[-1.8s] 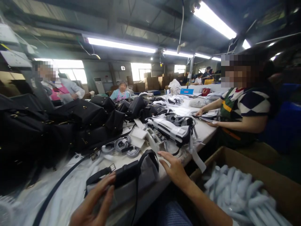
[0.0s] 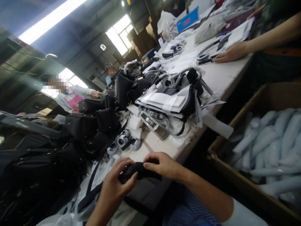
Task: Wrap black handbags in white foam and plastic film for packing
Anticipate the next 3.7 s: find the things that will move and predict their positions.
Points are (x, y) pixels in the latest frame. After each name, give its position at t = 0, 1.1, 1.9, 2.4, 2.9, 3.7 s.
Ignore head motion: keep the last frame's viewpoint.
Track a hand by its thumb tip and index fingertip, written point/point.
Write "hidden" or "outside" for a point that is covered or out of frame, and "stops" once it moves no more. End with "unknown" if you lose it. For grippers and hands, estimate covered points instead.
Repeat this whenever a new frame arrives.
black handbag with strap, wrapped in white foam: (127, 183) (120, 198) (116, 199) (117, 199) (117, 199) (119, 195)
left hand: (135, 171)/(135, 165) (127, 186)/(121, 184) (127, 190)/(124, 186) (126, 189)/(124, 186) (125, 189)/(123, 186) (124, 191)/(123, 182)
right hand: (144, 166)/(143, 165) (134, 183)/(133, 183) (133, 187)/(132, 182) (132, 188)/(130, 180) (131, 189)/(131, 180) (135, 197)/(126, 173)

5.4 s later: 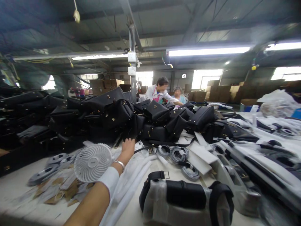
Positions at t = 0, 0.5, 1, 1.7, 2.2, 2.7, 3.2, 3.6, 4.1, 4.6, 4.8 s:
black handbag with strap, wrapped in white foam: (183, 202) (183, 202) (181, 202) (180, 197) (182, 194) (181, 194) (180, 193) (178, 194) (178, 195) (179, 197) (180, 194)
translucent plastic sleeve: (137, 146) (139, 125) (153, 154) outside outside outside outside outside outside outside outside
left hand: (139, 145)/(137, 142) (135, 120)/(133, 120) (152, 137)/(150, 136) outside/(133, 212) outside outside outside outside outside outside outside/(156, 221)

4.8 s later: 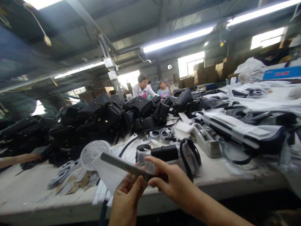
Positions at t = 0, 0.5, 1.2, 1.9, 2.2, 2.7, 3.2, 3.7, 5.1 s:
black handbag with strap, wrapped in white foam: (167, 158) (163, 166) (165, 164) (161, 165) (164, 166) (168, 164) (169, 163) (168, 165) (151, 163)
translucent plastic sleeve: (120, 171) (99, 127) (133, 120) (135, 119) (146, 125) (172, 128) (182, 132) (167, 137) (205, 134)
left hand: (142, 173)/(137, 164) (139, 139)/(136, 132) (152, 122)/(149, 118) (141, 115)/(141, 124) (161, 113)/(156, 123) (179, 123)/(170, 130) (191, 129)/(179, 134) (177, 126)/(175, 136) (135, 139)/(139, 132)
right hand: (152, 182)/(146, 158) (147, 145)/(144, 136) (146, 119)/(146, 117) (159, 113)/(159, 119) (160, 118)/(156, 114) (174, 122)/(171, 122) (182, 128)/(180, 129) (183, 133)/(178, 133) (139, 145)/(135, 134)

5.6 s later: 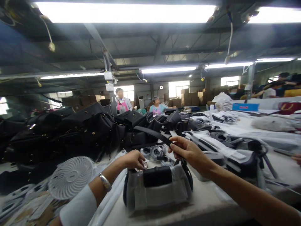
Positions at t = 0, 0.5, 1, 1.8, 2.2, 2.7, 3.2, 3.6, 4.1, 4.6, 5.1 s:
black handbag with strap, wrapped in white foam: (158, 186) (160, 187) (154, 188) (149, 189) (148, 191) (150, 192) (155, 195) (155, 194) (156, 200) (148, 200) (152, 193)
translucent plastic sleeve: (212, 157) (212, 157) (212, 157) (212, 157) (212, 157) (212, 157) (212, 157) (145, 157) (153, 163) stops
left hand: (145, 169)/(145, 164) (132, 151)/(132, 145) (120, 151)/(120, 144) (115, 152)/(118, 146) (115, 153)/(118, 146) (111, 155)/(115, 148) (133, 154)/(134, 148) (126, 152)/(127, 145) (132, 155)/(132, 156) (141, 151)/(141, 147) (145, 156)/(144, 148)
right hand: (169, 146)/(169, 143) (167, 150)/(167, 155) (162, 163)/(158, 160) (150, 177)/(145, 178) (139, 179)/(138, 183) (145, 168)/(153, 174) (130, 145)/(128, 142) (160, 159)/(155, 156) (119, 156)/(120, 154) (130, 112)/(131, 112) (155, 138)/(154, 140)

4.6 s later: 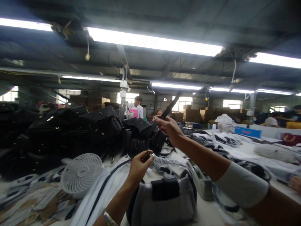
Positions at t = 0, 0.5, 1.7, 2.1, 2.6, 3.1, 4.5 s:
black handbag with strap, wrapped in white foam: (164, 200) (164, 196) (162, 195) (161, 197) (158, 198) (162, 197) (165, 181)
left hand: (155, 156)/(153, 153) (157, 161)/(156, 154) (156, 159)/(156, 158) (155, 158)/(155, 157) (154, 158)/(152, 156) (151, 162)/(149, 157) (147, 167)/(145, 160)
right hand: (154, 120)/(153, 120) (169, 146)/(167, 148) (166, 142)/(165, 144) (156, 149)/(156, 153) (150, 156)/(150, 158) (144, 144)/(144, 145) (145, 159)/(152, 163)

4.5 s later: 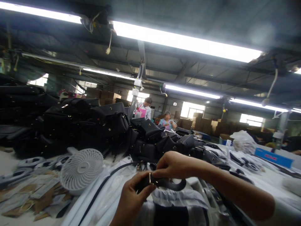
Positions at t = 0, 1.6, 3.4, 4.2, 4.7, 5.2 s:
black handbag with strap, wrapped in white foam: (176, 212) (166, 221) (170, 216) (162, 209) (163, 213) (166, 217)
left hand: (154, 184)/(152, 173) outside/(110, 214) (145, 190)/(140, 183) (143, 192)/(142, 186) (142, 194)/(141, 185) (142, 193)/(138, 183)
right hand: (154, 174)/(161, 181) (157, 175)/(154, 169) (148, 173)/(147, 167) (134, 129)/(134, 133) (139, 158)/(138, 163) (152, 178)/(154, 184)

